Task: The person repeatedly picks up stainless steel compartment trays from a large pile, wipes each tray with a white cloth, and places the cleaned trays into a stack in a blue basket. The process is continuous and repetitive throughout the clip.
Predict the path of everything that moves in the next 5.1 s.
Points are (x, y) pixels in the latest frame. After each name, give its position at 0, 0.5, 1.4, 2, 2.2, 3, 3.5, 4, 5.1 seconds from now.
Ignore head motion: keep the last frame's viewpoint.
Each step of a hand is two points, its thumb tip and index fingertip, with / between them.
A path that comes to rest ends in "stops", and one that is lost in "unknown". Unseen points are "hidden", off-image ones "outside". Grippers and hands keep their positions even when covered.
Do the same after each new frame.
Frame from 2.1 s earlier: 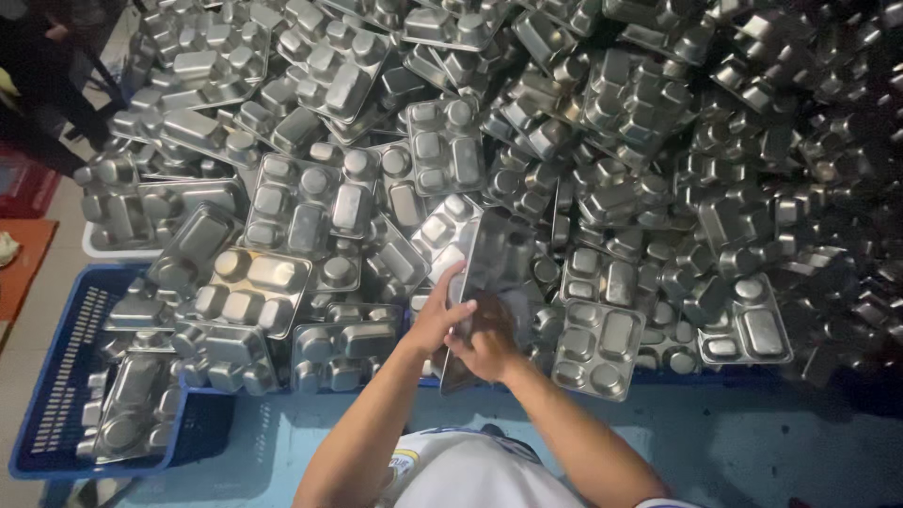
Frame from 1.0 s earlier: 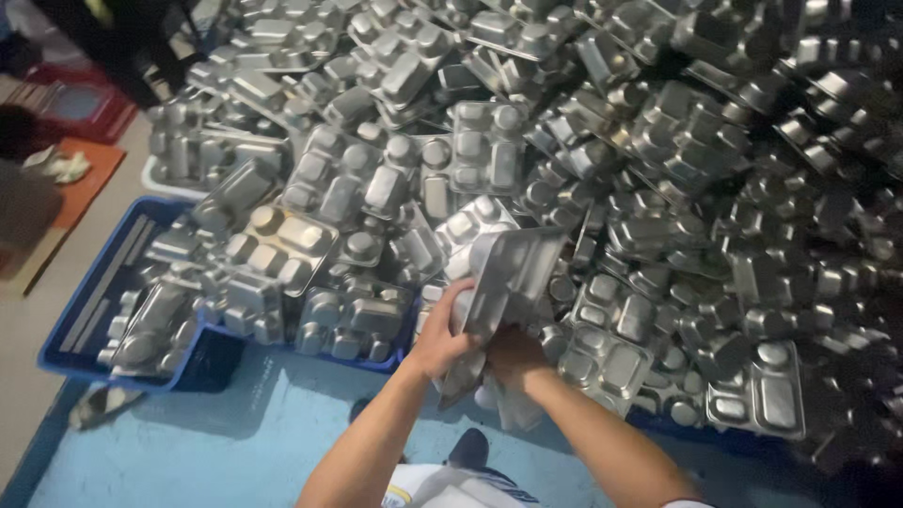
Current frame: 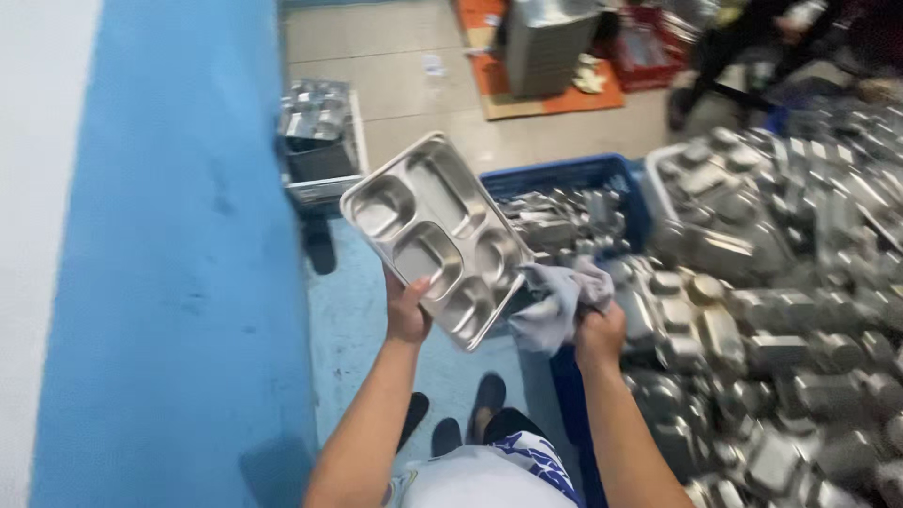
white cloth: (560, 299) (472, 242) (365, 122) (371, 101) (376, 98) (527, 254) (588, 435) outside outside
steel compartment tray: (437, 237) (393, 172) (320, 70) (303, 75) (303, 75) hidden hidden hidden hidden
left hand: (425, 284)/(403, 241) (292, 210)/(310, 195) (300, 134)/(300, 136) (328, 112)/(317, 115) (366, 98)/(364, 88) (522, 245)/(536, 250) (587, 428)/(599, 438) outside outside
right hand: (598, 290)/(581, 277) (466, 199)/(465, 204) (356, 108)/(362, 105) (377, 100)/(378, 99) (387, 90)/(387, 86) (538, 276)/(552, 266) (559, 444)/(585, 471) outside outside

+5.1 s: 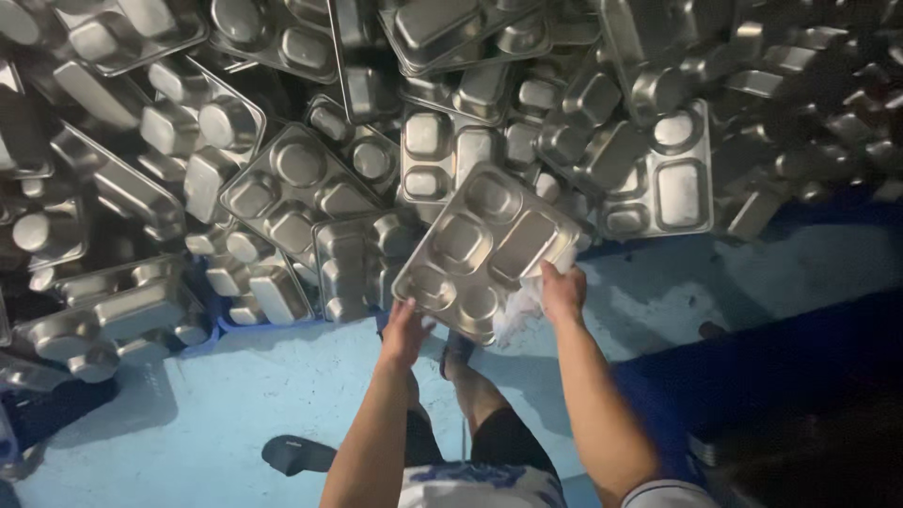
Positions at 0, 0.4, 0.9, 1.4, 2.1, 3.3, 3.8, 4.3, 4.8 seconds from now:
white cloth: (528, 303) (656, 259) (584, 214) (478, 371) (602, 331) (552, 189) (461, 398) (332, 441) outside
steel compartment tray: (488, 254) (486, 255) (511, 308) (546, 276) (525, 242) (491, 307) (411, 253) outside outside
left hand: (412, 301)/(414, 294) (399, 304)/(422, 268) (437, 354)/(449, 299) (445, 309)/(464, 276) (595, 473)/(577, 384) (403, 405)/(436, 424) (212, 431)/(250, 385) outside outside
right hand: (542, 264)/(549, 267) (563, 260)/(592, 232) (548, 248)/(588, 205) (470, 390)/(463, 353) (639, 303)/(608, 277) (551, 186)/(558, 144) (511, 330)/(480, 319) (294, 383)/(281, 394) outside

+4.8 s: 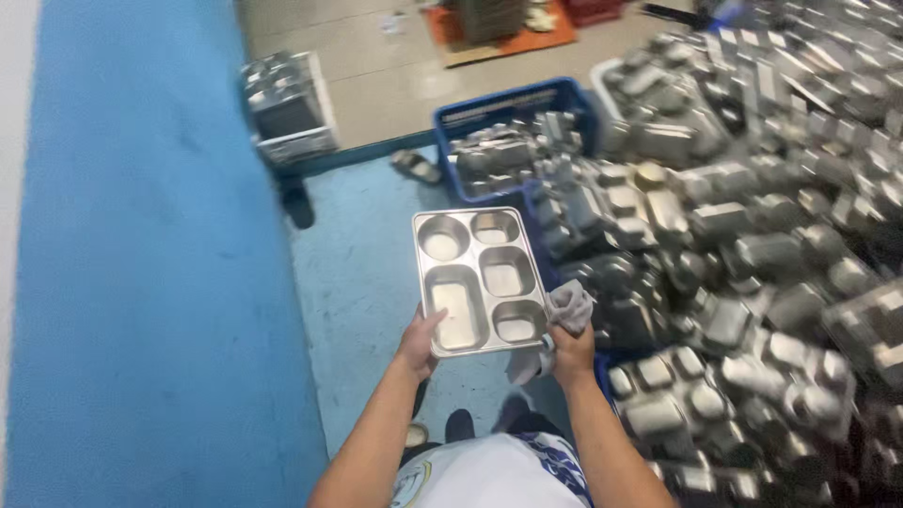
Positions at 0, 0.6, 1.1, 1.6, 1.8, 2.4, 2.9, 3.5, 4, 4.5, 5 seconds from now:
white cloth: (556, 322) (417, 208) (361, 112) (338, 102) (335, 90) (454, 132) (515, 306) (665, 465) (660, 488) (771, 486) (848, 495)
steel compartment tray: (480, 279) (365, 153) (308, 74) (277, 27) (277, 27) (277, 27) hidden hidden hidden hidden hidden
steel compartment tray: (684, 430) (684, 430) (684, 430) (684, 430) (684, 430) (684, 430) (684, 430) (684, 430) (663, 452) (730, 470) (810, 464)
left hand: (444, 309)/(448, 293) (340, 203)/(336, 197) (293, 122)/(292, 121) (282, 113)/(271, 120) (310, 83)/(304, 83) (447, 104)/(450, 108) (524, 290)/(551, 284) (665, 471)/(660, 478) (697, 443)/(697, 437) (759, 476)/(766, 457) (847, 460)/(870, 443)
right hand: (549, 323)/(561, 297) (419, 186)/(421, 178) (358, 92)/(363, 84) (339, 86)/(342, 83) (340, 80)/(342, 85) (460, 152)/(469, 144) (509, 321)/(528, 322) (654, 487)/(658, 477) (676, 500)/(670, 490) (768, 495)/(780, 483) (803, 496)/(848, 495)

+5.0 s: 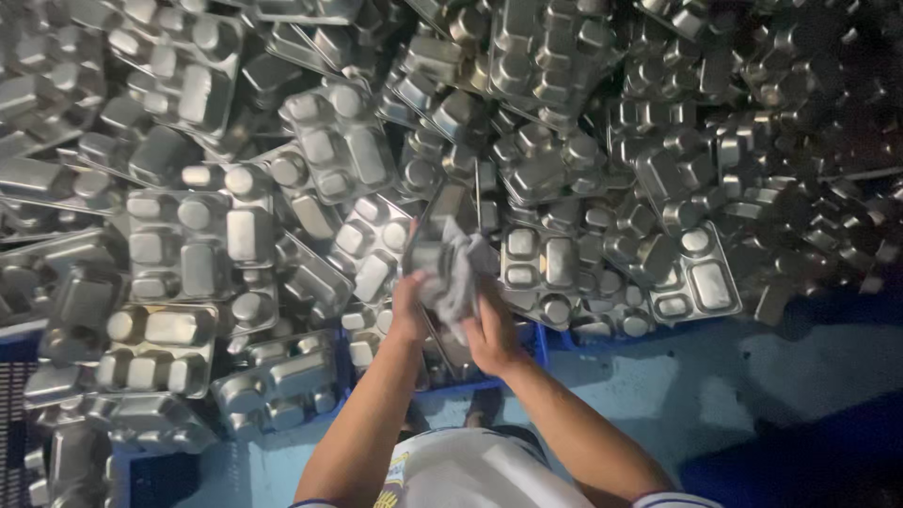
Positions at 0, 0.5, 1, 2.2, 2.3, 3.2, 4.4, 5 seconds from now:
white cloth: (459, 275) (513, 277) (557, 281) (548, 291) (536, 292) (436, 295) outside outside
steel compartment tray: (444, 275) (454, 267) (462, 273) (469, 248) (476, 258) (385, 313) outside outside
left hand: (422, 277)/(417, 232) (394, 293)/(429, 269) (391, 321)/(437, 275) (515, 370)/(532, 287) (512, 388)/(535, 301) (344, 370)/(321, 311) outside outside
right hand: (463, 314)/(459, 275) (487, 339)/(485, 305) (576, 262)/(565, 264) (542, 280)/(500, 276) (532, 275)/(518, 264) (435, 351)/(432, 325) outside outside

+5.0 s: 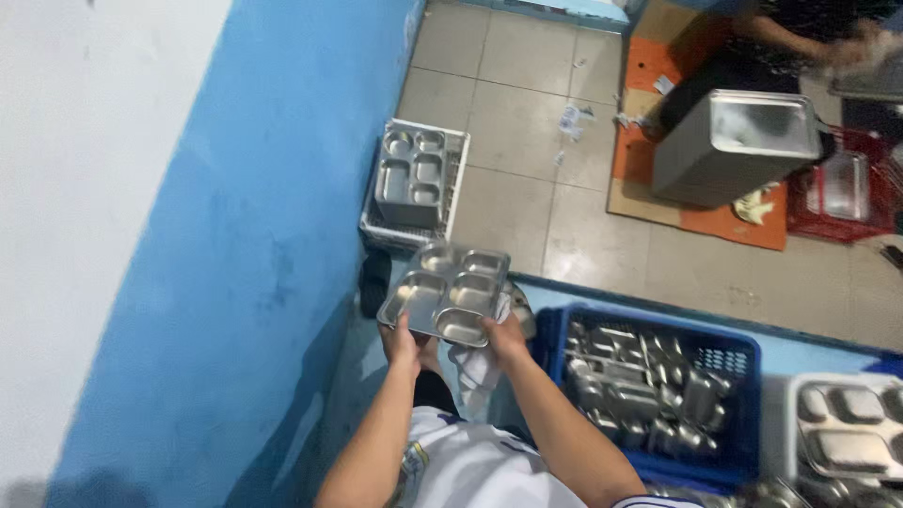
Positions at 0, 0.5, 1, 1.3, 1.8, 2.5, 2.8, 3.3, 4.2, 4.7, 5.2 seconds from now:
white cloth: (481, 361) (471, 233) (466, 212) (484, 218) (621, 340) outside outside outside outside outside outside
steel compartment tray: (444, 292) (416, 178) (391, 116) (391, 116) (391, 116) hidden hidden hidden hidden hidden hidden
left hand: (405, 315)/(393, 310) (386, 236)/(381, 230) (433, 204)/(414, 192) (473, 213)/(477, 208) (621, 336)/(611, 342) outside outside outside outside outside outside
right hand: (481, 322)/(487, 306) (460, 207)/(465, 204) (468, 195)/(473, 192) (494, 218)/(491, 202) (591, 346)/(625, 345) outside outside outside outside outside outside

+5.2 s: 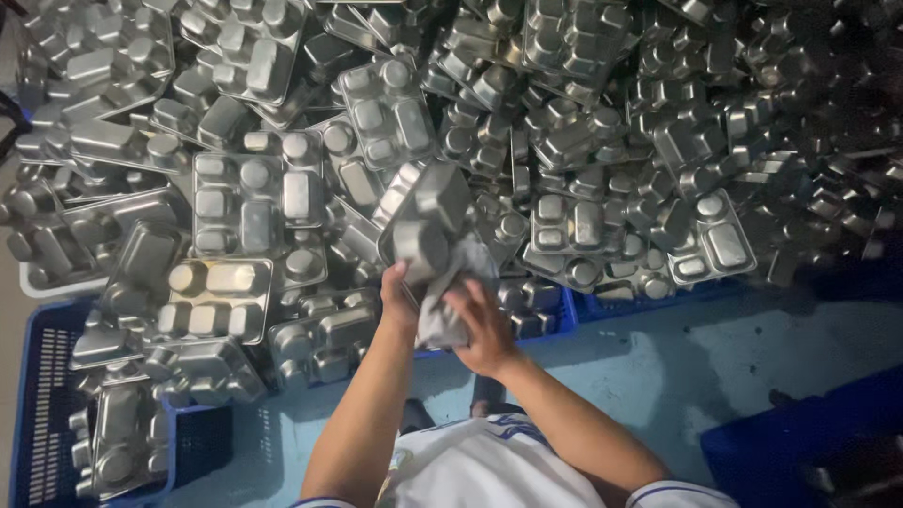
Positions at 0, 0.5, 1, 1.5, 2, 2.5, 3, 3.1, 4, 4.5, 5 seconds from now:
white cloth: (454, 294) (494, 243) (519, 221) (498, 186) (525, 263) (527, 265) (560, 241) (552, 208) (487, 323) (507, 216) (490, 295)
steel compartment tray: (430, 243) (443, 260) (441, 267) (462, 286) (439, 255) (458, 240) (471, 249) (474, 256) (458, 237) (477, 270) (463, 234)
left hand: (399, 272)/(418, 252) (394, 278)/(430, 256) (394, 285)/(425, 268) (438, 324)/(448, 267) (360, 269)/(392, 243) (491, 336)/(509, 264) (426, 280)/(437, 247) (431, 285)/(443, 248) (422, 283)/(429, 229) (454, 299)/(440, 242) (446, 278)/(420, 229)
right hand: (451, 338)/(450, 300) (493, 272)/(487, 253) (490, 245)/(498, 241) (499, 197)/(500, 193) (513, 246)/(472, 235) (517, 248)/(502, 247) (536, 249)/(569, 232) (517, 226)/(548, 189) (475, 277)/(479, 284) (440, 262)/(456, 238) (453, 357)/(434, 322)

